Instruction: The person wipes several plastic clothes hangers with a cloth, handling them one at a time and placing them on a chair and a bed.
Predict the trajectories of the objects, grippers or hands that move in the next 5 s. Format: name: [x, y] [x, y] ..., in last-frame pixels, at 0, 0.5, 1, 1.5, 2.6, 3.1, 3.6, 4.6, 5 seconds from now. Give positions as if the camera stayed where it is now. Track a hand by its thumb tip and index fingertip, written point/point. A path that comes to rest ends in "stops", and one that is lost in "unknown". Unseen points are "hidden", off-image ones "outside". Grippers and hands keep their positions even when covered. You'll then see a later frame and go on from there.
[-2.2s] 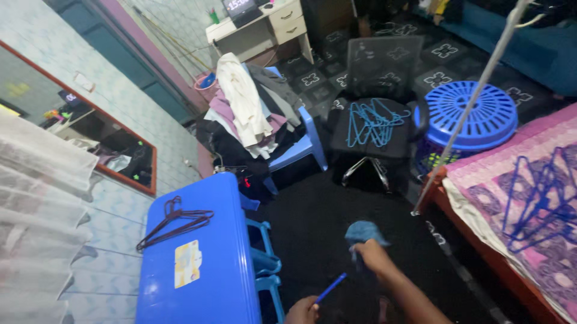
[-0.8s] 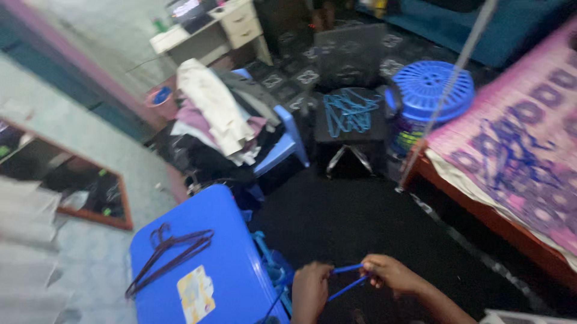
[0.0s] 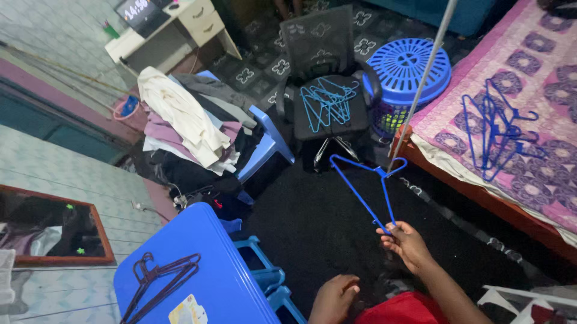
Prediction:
dark blue plastic hanger: [370, 189] [352, 149] [316, 117] [320, 114] stops
dark blue plastic hanger: [501, 112] [501, 112] [501, 112] [501, 112] [501, 112] [501, 112] [505, 114] [287, 260] outside
left hand: [356, 288]/[356, 280] [347, 217]/[346, 213] [339, 202]/[339, 202] [332, 186]/[331, 183] [439, 194]/[440, 195] [441, 193]/[441, 196] [439, 209]/[441, 210] [280, 286]/[266, 282] outside
right hand: [392, 227]/[387, 229] [365, 174]/[362, 176] [325, 132]/[325, 134] [352, 172]/[350, 172] [474, 190]/[468, 188] [491, 141]/[493, 138] [499, 138]/[501, 135] [338, 290]/[336, 286] outside

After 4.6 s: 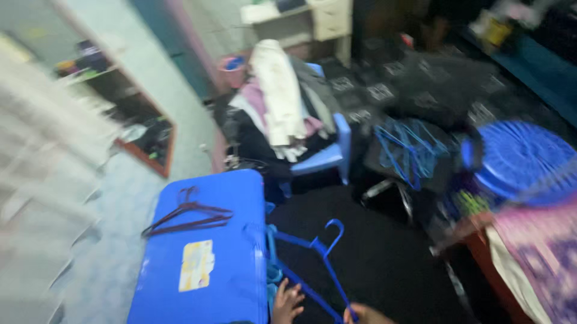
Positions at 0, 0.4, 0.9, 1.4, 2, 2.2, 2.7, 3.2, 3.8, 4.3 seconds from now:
blue cleaning cloth: hidden outside outside outside [342, 313] [376, 316] outside outside outside outside
dark blue plastic hanger: [311, 265] outside outside outside [320, 273] [369, 273] [372, 290] [371, 315] outside outside
left hand: [293, 283]/[282, 272] outside outside outside [320, 307]/[322, 292] [365, 311]/[365, 294] [374, 303]/[351, 281] [381, 317]/[386, 318] outside outside
right hand: [343, 320]/[343, 316] outside outside/[242, 317] outside outside [368, 314]/[360, 300] outside [400, 321]/[392, 315] [401, 323]/outside [425, 316]/[416, 309]

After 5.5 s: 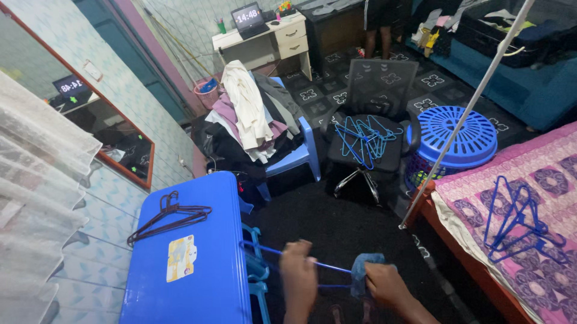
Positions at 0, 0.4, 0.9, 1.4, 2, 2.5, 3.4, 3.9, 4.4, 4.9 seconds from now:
blue cleaning cloth: [363, 271] [367, 255] [366, 258] [348, 274] [349, 278] [335, 272] [358, 258] [339, 277] [351, 243] [379, 237]
dark blue plastic hanger: [311, 273] [311, 303] [324, 300] [337, 290] [353, 279] [334, 266] [325, 266] [330, 258] [340, 268] [350, 273]
left hand: [312, 259]/[305, 244] [337, 289]/[333, 290] [332, 291]/[331, 289] [344, 277]/[344, 262] [353, 292]/[356, 296] [338, 276]/[342, 281] [328, 254]/[324, 241] [324, 245]/[310, 231] [333, 251]/[333, 247] [340, 256]/[337, 253]
right hand: [365, 275]/[366, 276] [389, 247]/[379, 241] [376, 261]/[365, 251] [349, 280]/[339, 275] [354, 276]/[348, 259] [355, 272]/[354, 261] [366, 258]/[356, 257] [342, 287]/[331, 274] [354, 245]/[349, 236] [393, 232]/[383, 225]

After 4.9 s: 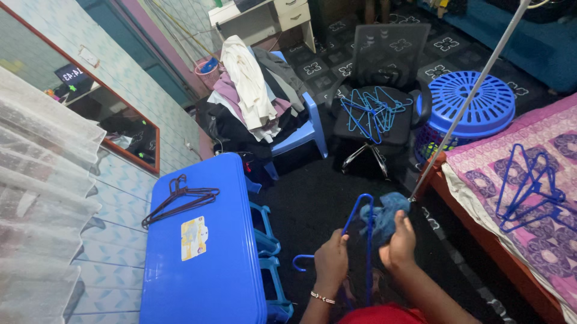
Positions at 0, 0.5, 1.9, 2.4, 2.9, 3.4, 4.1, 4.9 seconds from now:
blue cleaning cloth: [386, 216] [371, 214] [369, 221] [390, 201] [386, 210] [387, 241] [366, 245] [382, 222]
dark blue plastic hanger: [356, 252] [360, 259] [362, 262] [382, 248] [382, 259] [356, 256] [332, 225] [356, 217]
left hand: [346, 235]/[343, 232] [355, 246]/[353, 242] [363, 252]/[359, 261] [368, 254]/[368, 240] [365, 256]/[370, 257] [335, 240]/[332, 238] [356, 237]/[349, 237] [359, 242]/[358, 240]
right hand: [400, 210]/[390, 204] [381, 216]/[375, 208] [375, 225]/[374, 220] [398, 202]/[400, 196] [390, 208]/[395, 206] [393, 230]/[389, 234] [364, 251]/[363, 239] [401, 207]/[388, 205]

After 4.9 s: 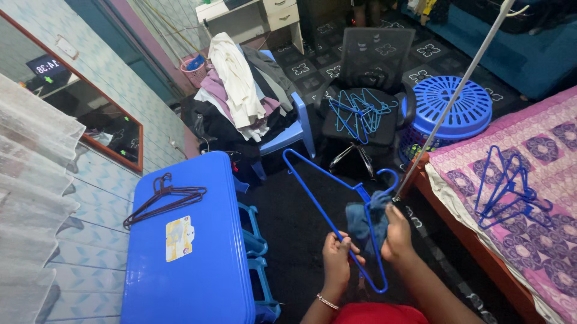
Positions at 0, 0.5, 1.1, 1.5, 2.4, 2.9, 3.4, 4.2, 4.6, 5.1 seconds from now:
blue cleaning cloth: [370, 219] [385, 203] [407, 229] [371, 241] [360, 234] [409, 213] [400, 230] [392, 223] [397, 212] [362, 215]
dark blue plastic hanger: [344, 214] [347, 214] [356, 220] [343, 223] [345, 222] [345, 236] [333, 234] [339, 232] [301, 211] [306, 220]
left hand: [347, 239]/[346, 236] [357, 247]/[357, 246] [339, 244]/[340, 238] [319, 234]/[317, 224] [353, 261]/[348, 240] [343, 264]/[340, 260] [328, 252]/[328, 245] [336, 253]/[338, 256] [301, 231]/[303, 240] [308, 211]/[312, 220]
right hand: [388, 203]/[376, 201] [405, 196]/[393, 187] [415, 214]/[406, 207] [373, 242]/[367, 237] [365, 240]/[361, 234] [426, 197]/[418, 192] [421, 214]/[408, 207] [394, 224]/[393, 220] [403, 212]/[409, 201] [351, 227]/[355, 218]

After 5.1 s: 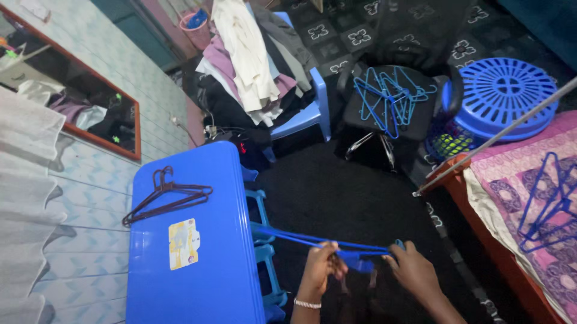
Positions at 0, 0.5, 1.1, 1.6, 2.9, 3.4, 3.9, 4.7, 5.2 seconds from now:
blue cleaning cloth: [398, 246] [367, 261] [332, 231] [317, 188] [358, 201] [409, 203] [476, 221] [451, 227] [405, 249]
dark blue plastic hanger: [329, 248] [382, 199] [383, 209] [384, 154] [379, 102] stops
dark blue plastic hanger: [559, 209] [559, 209] [559, 209] [559, 209] [559, 209] [559, 209] [559, 209] [548, 187] [401, 194]
left hand: [334, 242]/[338, 252] [373, 265]/[364, 235] [327, 217]/[332, 215] [307, 179]/[306, 168] [357, 192]/[357, 188] [402, 216]/[403, 214] [472, 217]/[470, 217] [446, 216]/[444, 217] [401, 242]/[398, 242]
right hand: [384, 260]/[388, 247] [366, 240]/[361, 244] [409, 219]/[427, 202] [405, 183]/[403, 194] [411, 212]/[410, 213] [463, 261]/[459, 259] [515, 219]/[512, 214] [511, 212]/[513, 212] [413, 264]/[397, 248]

